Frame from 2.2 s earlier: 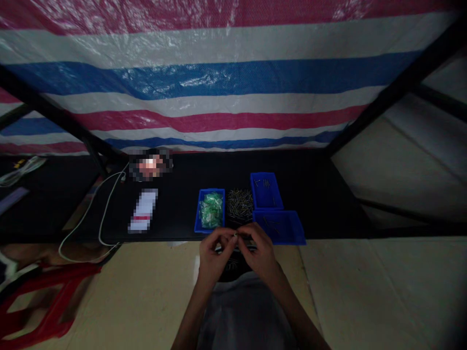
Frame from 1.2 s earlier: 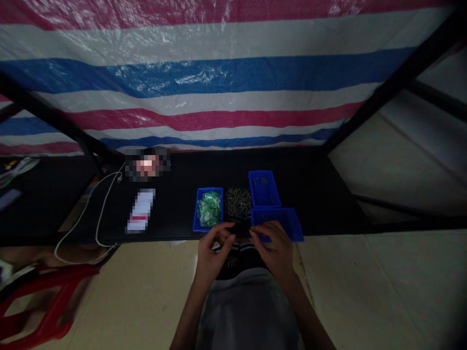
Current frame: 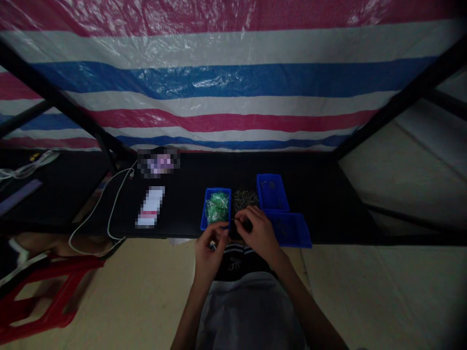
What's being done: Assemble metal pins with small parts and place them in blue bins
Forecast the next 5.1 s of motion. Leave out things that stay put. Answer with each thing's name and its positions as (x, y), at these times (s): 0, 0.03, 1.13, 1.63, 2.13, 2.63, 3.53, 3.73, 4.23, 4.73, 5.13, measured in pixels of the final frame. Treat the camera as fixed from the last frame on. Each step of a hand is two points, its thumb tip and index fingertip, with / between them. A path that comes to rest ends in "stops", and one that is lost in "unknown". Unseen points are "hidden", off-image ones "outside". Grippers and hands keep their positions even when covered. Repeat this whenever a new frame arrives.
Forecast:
small metal pin: (234, 219) (233, 221) (245, 238) (247, 237) (277, 222) (281, 228) (281, 228) (281, 228) (281, 228) hidden hidden
small metal pin: hidden hidden hidden hidden hidden hidden hidden hidden (239, 223) (247, 234) (242, 233)
left hand: (228, 231)/(227, 225) (230, 231)/(229, 225) (245, 238)/(246, 238) (248, 237)/(249, 237) (218, 229)/(218, 227) (215, 230)/(215, 228) (217, 229)/(217, 228) (217, 229)/(217, 227) (217, 229)/(218, 227) (243, 240)/(250, 236) (242, 237)/(246, 236)
right hand: (238, 220)/(236, 221) (238, 222)/(237, 223) (249, 239)/(248, 238) (252, 238)/(251, 237) (280, 227)/(281, 224) (233, 232)/(235, 230) (234, 228)/(234, 227) (232, 228)/(233, 226) (242, 223)/(241, 224) (254, 233)/(251, 237) (247, 235)/(245, 233)

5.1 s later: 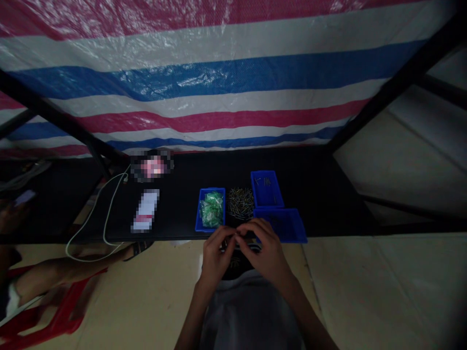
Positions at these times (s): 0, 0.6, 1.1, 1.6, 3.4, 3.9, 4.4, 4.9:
small metal pin: (236, 232) (242, 237) (270, 220) hidden hidden hidden hidden hidden
left hand: (236, 236)/(240, 235) (243, 239)/(249, 233) (221, 229)/(225, 224) (223, 232)/(229, 227) (228, 246)/(228, 247) (235, 250)/(235, 250) (232, 236)/(232, 235) (243, 234)/(246, 234)
right hand: (240, 235)/(238, 233) (245, 239)/(245, 239) (271, 222)/(272, 219) (238, 219)/(237, 220) unknown

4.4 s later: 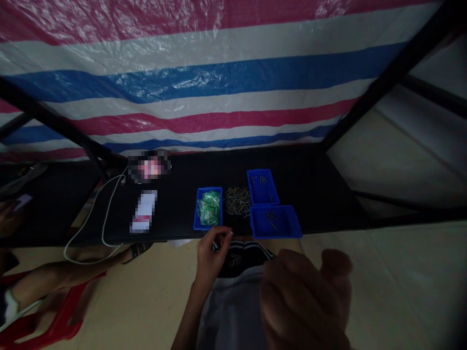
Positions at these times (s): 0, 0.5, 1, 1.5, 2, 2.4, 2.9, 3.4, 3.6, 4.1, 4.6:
small metal pin: hidden (246, 234) (241, 235) (258, 194) hidden hidden hidden hidden hidden hidden hidden
small metal pin: hidden hidden hidden hidden hidden (233, 206) (229, 222) (233, 230) (231, 231) (234, 229) (268, 217)
left hand: (229, 233)/(229, 232) (239, 231)/(242, 231) (239, 235)/(242, 233) (232, 228)/(235, 227) (210, 226)/(214, 224) (213, 225)/(216, 224) (228, 224)/(227, 225) (234, 231)/(236, 230) (232, 232)/(234, 230) (236, 230)/(238, 228) (215, 224)/(217, 222)
right hand: (311, 287)/(290, 330) (251, 239)/(250, 233) (243, 234)/(243, 233) (261, 195)/(262, 195) (233, 209)/(232, 205) (234, 204)/(233, 205) (233, 225)/(229, 224) (238, 231)/(234, 228) (236, 232)/(231, 228) (239, 230)/(234, 228) (270, 218)/(271, 216)

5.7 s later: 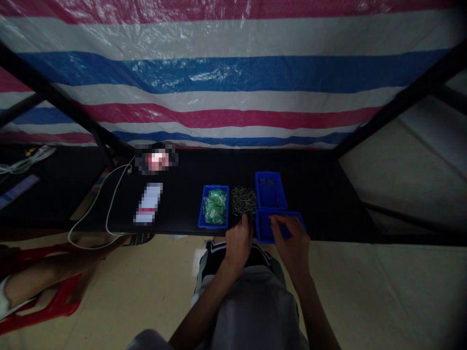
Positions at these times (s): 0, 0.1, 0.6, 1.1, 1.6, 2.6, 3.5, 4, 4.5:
left hand: (247, 223)/(247, 223) (245, 225)/(245, 225) (242, 234)/(241, 236) (235, 229)/(237, 230) (239, 234)/(239, 232) (241, 233)/(240, 232) (223, 228)/(222, 222) (217, 231)/(220, 225) (225, 231)/(227, 227)
right hand: (272, 220)/(271, 220) (273, 220)/(271, 220) (245, 234)/(241, 230) (240, 230)/(234, 226) (243, 234)/(237, 231) (250, 232)/(250, 233) (239, 208)/(238, 206) (233, 206)/(233, 206) (243, 206)/(243, 211)

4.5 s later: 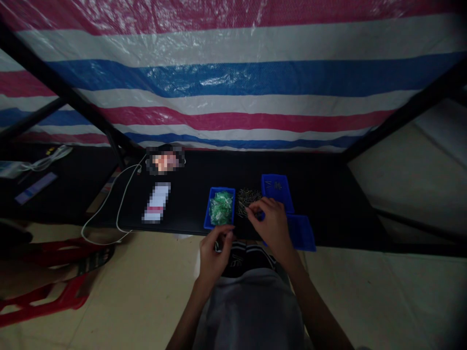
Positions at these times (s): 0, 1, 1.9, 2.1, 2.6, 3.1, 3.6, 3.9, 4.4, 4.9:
small metal pin: (247, 208) (249, 237) (251, 237) (253, 236) (292, 218) hidden hidden hidden hidden hidden
left hand: (231, 232)/(234, 229) (248, 238)/(248, 237) (249, 238)/(250, 238) (252, 239)/(252, 234) (239, 231)/(242, 230) (231, 225)/(233, 225) (226, 227)/(228, 227) (231, 227)/(233, 225) (244, 236)/(248, 234) (248, 238)/(245, 235)
right hand: (249, 208)/(249, 213) (252, 238)/(248, 235) (252, 237)/(249, 237) (255, 238)/(252, 238) (293, 221)/(292, 219) (259, 217)/(257, 215) (240, 215)/(239, 216) (245, 218)/(244, 220) (254, 234)/(251, 236) (251, 239)/(248, 238)

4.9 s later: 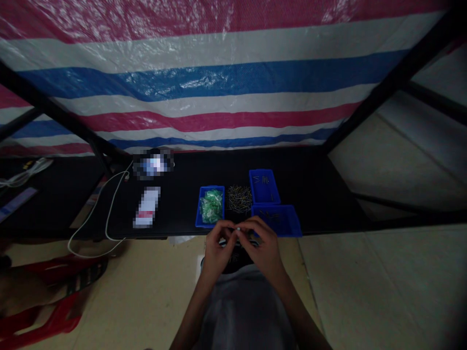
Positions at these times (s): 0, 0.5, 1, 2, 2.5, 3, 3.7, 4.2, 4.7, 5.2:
left hand: (237, 231)/(235, 229) (238, 229)/(238, 226) (239, 230)/(240, 229) (227, 227)/(228, 225) (225, 227)/(226, 225) (238, 232)/(242, 228) (241, 231)/(243, 230) (242, 230)/(245, 227) (240, 228)/(244, 228) (239, 225)/(242, 224)
right hand: (240, 231)/(237, 230) (241, 228)/(238, 227) (243, 230)/(241, 230) (247, 202)/(245, 199) (232, 209)/(230, 210) (243, 228)/(242, 233) (244, 231)/(242, 230) (246, 229)/(243, 229) (243, 227)/(242, 226) (241, 225)/(240, 224)

